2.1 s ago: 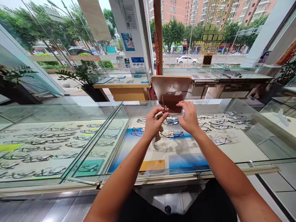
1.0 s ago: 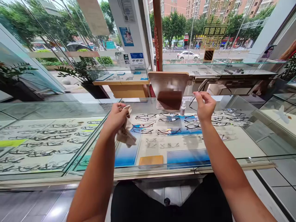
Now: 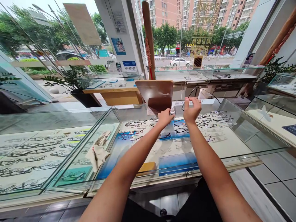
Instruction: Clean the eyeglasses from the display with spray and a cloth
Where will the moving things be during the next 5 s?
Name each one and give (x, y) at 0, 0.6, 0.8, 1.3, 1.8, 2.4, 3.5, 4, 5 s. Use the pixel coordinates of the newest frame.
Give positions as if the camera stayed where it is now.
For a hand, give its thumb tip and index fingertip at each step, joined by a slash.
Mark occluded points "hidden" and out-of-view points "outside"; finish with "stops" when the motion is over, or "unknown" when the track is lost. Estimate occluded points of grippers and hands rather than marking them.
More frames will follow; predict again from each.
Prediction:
black half-rim eyeglasses: (191, 99) (162, 110) (156, 117) (153, 119) (152, 120) (160, 112) (162, 113) (161, 112) (167, 107)
beige cleaning cloth: (98, 152) (98, 152) (98, 152) (98, 152) (98, 152) (98, 152) (98, 152) (96, 154) (150, 123)
small spray bottle with white top: (172, 112) (136, 117) (134, 118) (138, 118) (139, 118) (145, 120) (114, 117) stops
left hand: (174, 115)/(172, 114) (139, 108)/(147, 117) (136, 106)/(146, 119) (148, 112)/(149, 117) (148, 113)/(148, 117) (155, 119)/(153, 121) (123, 120)/(113, 114) (106, 142)/(99, 142) (153, 116)/(149, 119)
right hand: (187, 98)/(185, 102) (161, 114)/(161, 117) (155, 119)/(155, 123) (153, 122)/(153, 125) (152, 124)/(153, 127) (160, 114)/(160, 117) (162, 115)/(162, 117) (161, 114)/(161, 116) (168, 108)/(165, 110)

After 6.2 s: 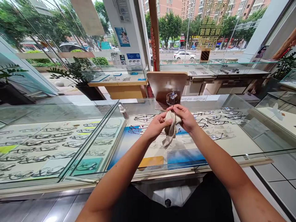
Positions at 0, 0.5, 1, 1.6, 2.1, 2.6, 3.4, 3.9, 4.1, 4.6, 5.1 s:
black half-rim eyeglasses: (172, 104) (171, 104) (181, 60) (176, 65) (177, 70) (167, 84) (167, 84) (169, 86) (168, 84) (167, 85) (171, 87)
beige cleaning cloth: (170, 126) (172, 127) (175, 103) (172, 100) (162, 91) (152, 92) (157, 95) (154, 89) (156, 93) (157, 98) (156, 96)
left hand: (175, 121)/(175, 118) (171, 115)/(174, 108) (181, 80)/(181, 74) (181, 87)/(179, 80) (159, 71)/(169, 82) (159, 69)/(164, 79) (168, 79)/(165, 84) (160, 72)/(162, 80) (167, 82)/(163, 79) (171, 83)/(165, 83) (169, 87)/(167, 84)
right hand: (173, 107)/(170, 110) (173, 108)/(169, 110) (177, 70)/(174, 74) (174, 74)/(171, 76) (177, 74)/(175, 78) (169, 89)/(168, 92) (165, 92)/(168, 98) (169, 92)/(170, 96) (170, 90)/(170, 94) (167, 94)/(168, 98) (172, 93)/(175, 97)

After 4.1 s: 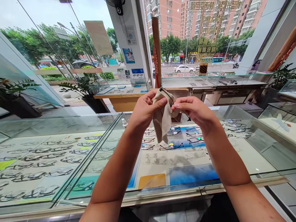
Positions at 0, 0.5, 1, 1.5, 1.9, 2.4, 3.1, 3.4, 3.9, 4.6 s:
black half-rim eyeglasses: (171, 101) (170, 102) (174, 104) (172, 104) (176, 100) (177, 101) (176, 102) (176, 102) (167, 86) (165, 84)
beige cleaning cloth: (162, 117) (163, 120) (161, 119) (162, 127) (153, 110) (149, 116) (153, 107) (152, 106) (142, 106) (141, 106)
left hand: (171, 101)/(166, 96) (174, 101)/(168, 100) (173, 106)/(170, 101) (161, 90)/(164, 103) (141, 81)/(152, 93) (168, 104)/(156, 96) (177, 115)/(167, 92) (176, 114)/(165, 90) (163, 99)/(143, 77) (160, 92)/(142, 78)
right hand: (173, 107)/(173, 110) (171, 111)/(171, 114) (175, 110)/(178, 113) (171, 110)/(172, 114) (179, 102)/(179, 107) (181, 102)/(183, 108) (180, 106)/(183, 111) (185, 96)/(189, 101) (207, 82)/(205, 86) (191, 93)/(195, 85)

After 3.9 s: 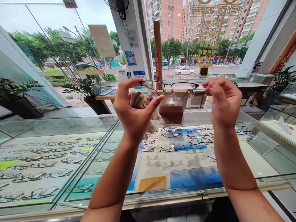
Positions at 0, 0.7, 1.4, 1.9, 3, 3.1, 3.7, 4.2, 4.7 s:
beige cleaning cloth: (144, 108) (143, 108) (143, 108) (144, 108) (142, 105) (142, 105) (139, 101) (139, 102) hidden
left hand: (165, 101)/(146, 79) (162, 93)/(145, 81) (164, 95)/(146, 82) (165, 96)/(148, 83) (166, 96)/(148, 84) (166, 96)/(147, 85) (165, 96)/(145, 83) (166, 97)/(146, 82) unknown
right hand: (209, 84)/(206, 89) (193, 95)/(197, 88) (198, 89)/(197, 89) (197, 91)/(196, 92) (194, 95)/(197, 97) (194, 96)/(197, 97) (192, 95)/(196, 98) (193, 94)/(195, 98) (198, 96)/(198, 97)

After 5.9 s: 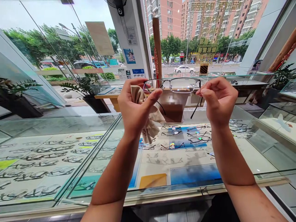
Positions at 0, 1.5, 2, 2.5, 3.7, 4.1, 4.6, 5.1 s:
black half-rim eyeglasses: (169, 85) (166, 82) (167, 83) (170, 85) (174, 90) stops
beige cleaning cloth: (148, 117) (139, 103) (139, 103) (141, 102) (147, 105) (146, 105) (149, 112) (156, 121)
left hand: (161, 91)/(149, 81) (161, 93)/(141, 76) (165, 100)/(142, 73) (166, 100)/(142, 78) (173, 98)/(148, 81) (172, 97)/(147, 80) (170, 96)/(146, 81) (167, 95)/(150, 82)
right hand: (202, 87)/(203, 94) (197, 91)/(201, 96) (195, 92)/(199, 98) (201, 82)/(198, 82) (198, 83)/(192, 88) (197, 83)/(190, 90) (185, 93)/(184, 90) (182, 95)/(182, 91)

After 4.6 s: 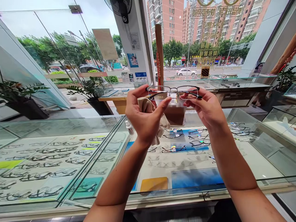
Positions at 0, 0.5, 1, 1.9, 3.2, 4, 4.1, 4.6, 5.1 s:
black half-rim eyeglasses: (173, 93) (176, 92) (181, 93) (176, 116) (175, 144) stops
beige cleaning cloth: (152, 115) (158, 123) (162, 130) (148, 145) (140, 148) (151, 148) (151, 148) (161, 156) (161, 154)
thin dark-framed eyeglasses: (173, 135) (173, 135) (173, 135) (173, 135) (169, 134) (170, 127) (172, 122) (182, 124) (177, 128)
left hand: (172, 100)/(148, 85) (169, 98)/(152, 86) (171, 96)/(166, 93) (160, 112)/(159, 121) (164, 136)/(163, 137) (163, 128)/(163, 130) (163, 126)/(163, 128) (177, 132)/(175, 136) (174, 131)/(172, 131)
right hand: (186, 97)/(186, 93) (184, 99)/(183, 94) (182, 100)/(182, 97) (180, 122)/(178, 121) (177, 142)/(178, 145) (177, 136)/(180, 136) (176, 135)/(179, 136) (182, 121)/(181, 123) (177, 130)/(179, 134)

